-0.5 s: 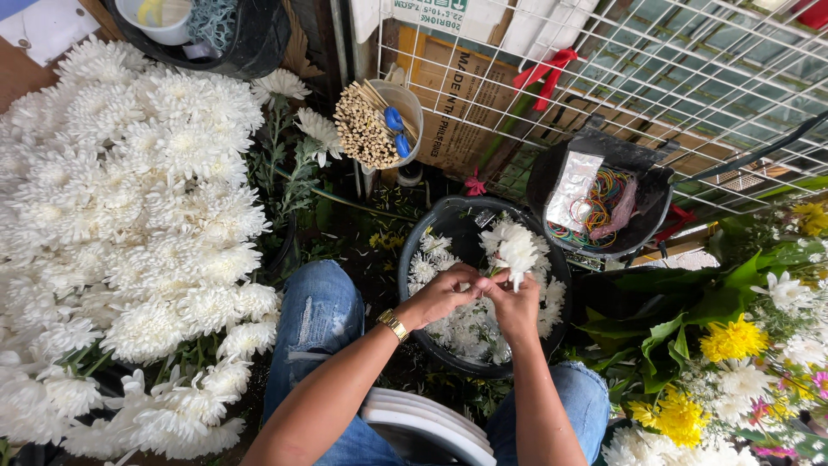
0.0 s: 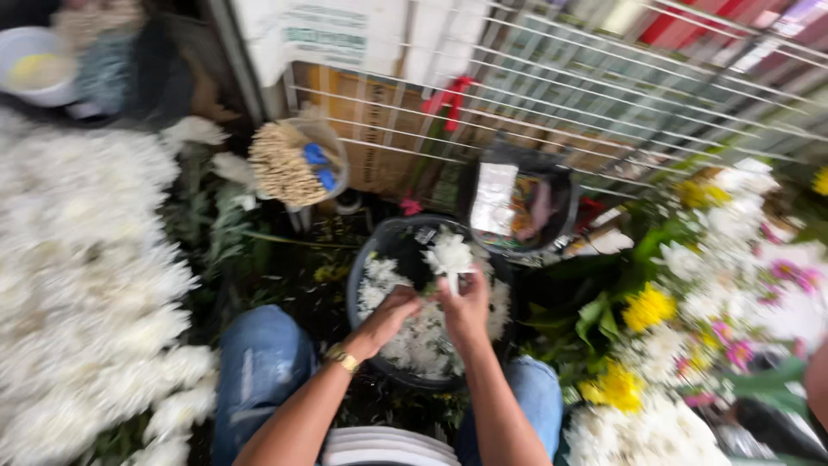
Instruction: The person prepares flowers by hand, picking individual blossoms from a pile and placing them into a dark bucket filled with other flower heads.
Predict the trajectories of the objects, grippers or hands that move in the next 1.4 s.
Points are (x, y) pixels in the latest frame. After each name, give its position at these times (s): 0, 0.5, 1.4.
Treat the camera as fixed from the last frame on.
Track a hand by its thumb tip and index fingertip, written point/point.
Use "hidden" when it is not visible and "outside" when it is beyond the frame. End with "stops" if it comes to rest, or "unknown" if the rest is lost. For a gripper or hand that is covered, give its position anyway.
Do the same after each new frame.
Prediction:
right hand: (440, 278)/(456, 268) (432, 294)/(445, 273) (411, 299)/(426, 284)

